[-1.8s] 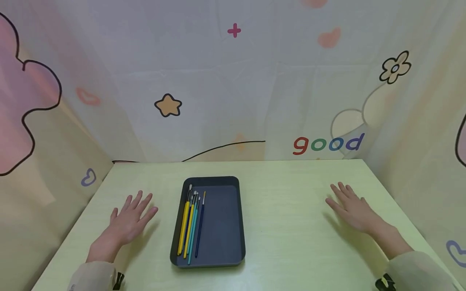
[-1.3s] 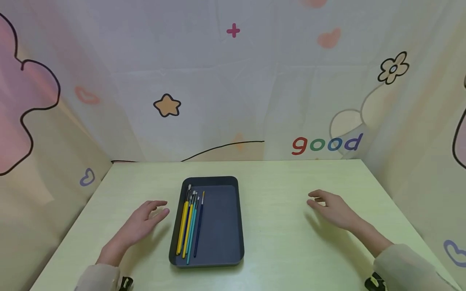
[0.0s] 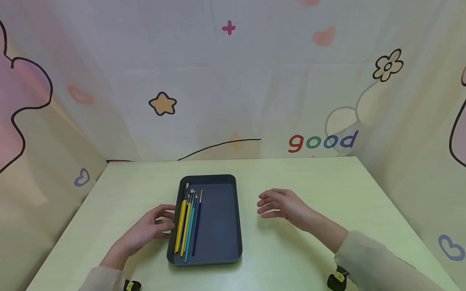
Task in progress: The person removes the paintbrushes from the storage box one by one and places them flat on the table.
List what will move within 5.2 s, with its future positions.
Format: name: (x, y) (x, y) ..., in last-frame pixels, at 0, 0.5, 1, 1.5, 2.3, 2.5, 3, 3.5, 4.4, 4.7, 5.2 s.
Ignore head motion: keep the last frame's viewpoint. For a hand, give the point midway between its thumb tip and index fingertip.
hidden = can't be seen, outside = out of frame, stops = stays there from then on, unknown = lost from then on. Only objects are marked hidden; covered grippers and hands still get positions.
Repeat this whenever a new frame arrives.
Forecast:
dark blue paintbrush: (197, 223) (197, 223) (197, 223) (197, 223) (192, 220) (191, 220) (189, 221) (191, 222) (200, 221) (205, 217) (216, 210)
right hand: (262, 194) (247, 192) (227, 203) (215, 207) (203, 206) (199, 208) (192, 211) (193, 210) (202, 206) (206, 204) (217, 198)

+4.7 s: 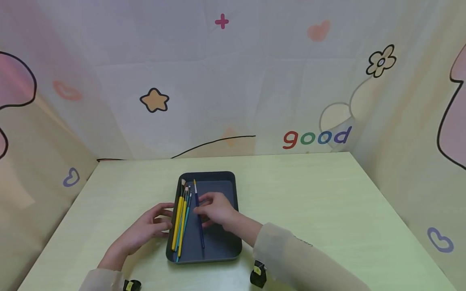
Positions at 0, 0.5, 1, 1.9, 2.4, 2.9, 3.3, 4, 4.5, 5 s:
dark blue paintbrush: (199, 215) (211, 208) (227, 207) (245, 210) (248, 212) stops
right hand: (201, 202) (212, 196) (227, 194) (244, 199) (247, 201) (247, 202) (248, 201) (238, 193) (225, 199) (214, 210)

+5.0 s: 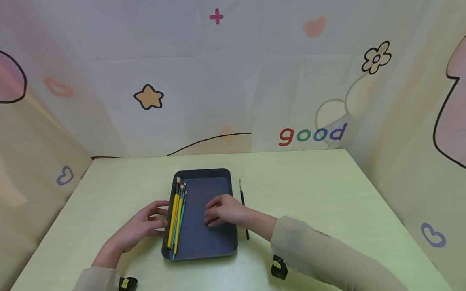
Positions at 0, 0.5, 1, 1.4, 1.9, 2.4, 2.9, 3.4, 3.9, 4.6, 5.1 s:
yellow paintbrush: (178, 221) (178, 221) (178, 221) (178, 221) (175, 219) (174, 219) (175, 218) (178, 218) (186, 214) (196, 211) (213, 204)
right hand: (210, 207) (194, 212) (187, 211) (183, 212) (180, 211) (179, 210) (180, 209) (182, 209) (189, 206) (199, 202) (215, 195)

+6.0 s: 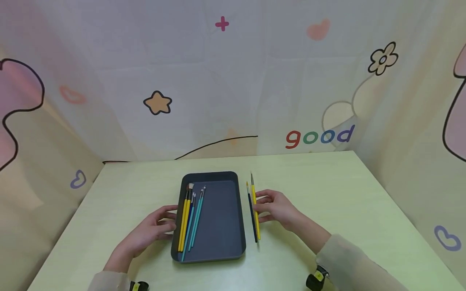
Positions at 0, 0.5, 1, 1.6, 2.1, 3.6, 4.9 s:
yellow paintbrush: (256, 207) (262, 207) (263, 209) (264, 210) (265, 211) (259, 211) (260, 211)
right hand: (255, 197) (260, 199) (262, 201) (264, 204) (264, 204) (258, 202) (234, 197)

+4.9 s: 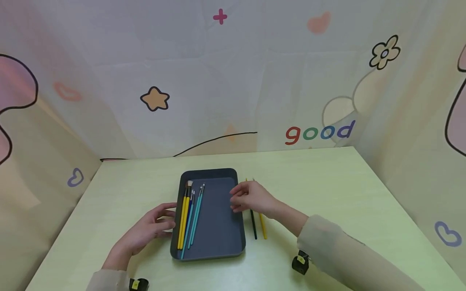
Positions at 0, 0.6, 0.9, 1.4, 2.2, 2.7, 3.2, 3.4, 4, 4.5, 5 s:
teal paintbrush: (197, 214) (197, 214) (197, 214) (190, 216) (186, 218) (186, 218) (192, 219) (194, 219) (199, 215) (205, 212) (211, 211)
right hand: (234, 194) (212, 203) (207, 204) (199, 206) (192, 208) (192, 208) (196, 207) (198, 206) (202, 203) (208, 201) (213, 199)

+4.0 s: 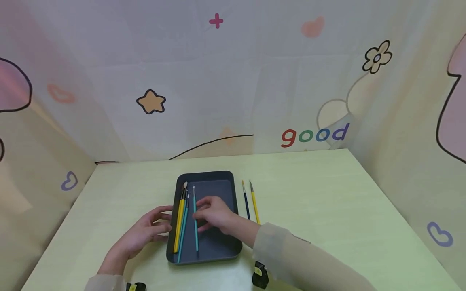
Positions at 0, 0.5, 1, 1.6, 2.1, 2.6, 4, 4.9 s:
teal paintbrush: (195, 218) (201, 216) (208, 214) (226, 208) (245, 208) (261, 207) (267, 208) (267, 210)
right hand: (199, 206) (204, 204) (210, 202) (228, 198) (246, 196) (260, 197) (266, 200) (257, 193)

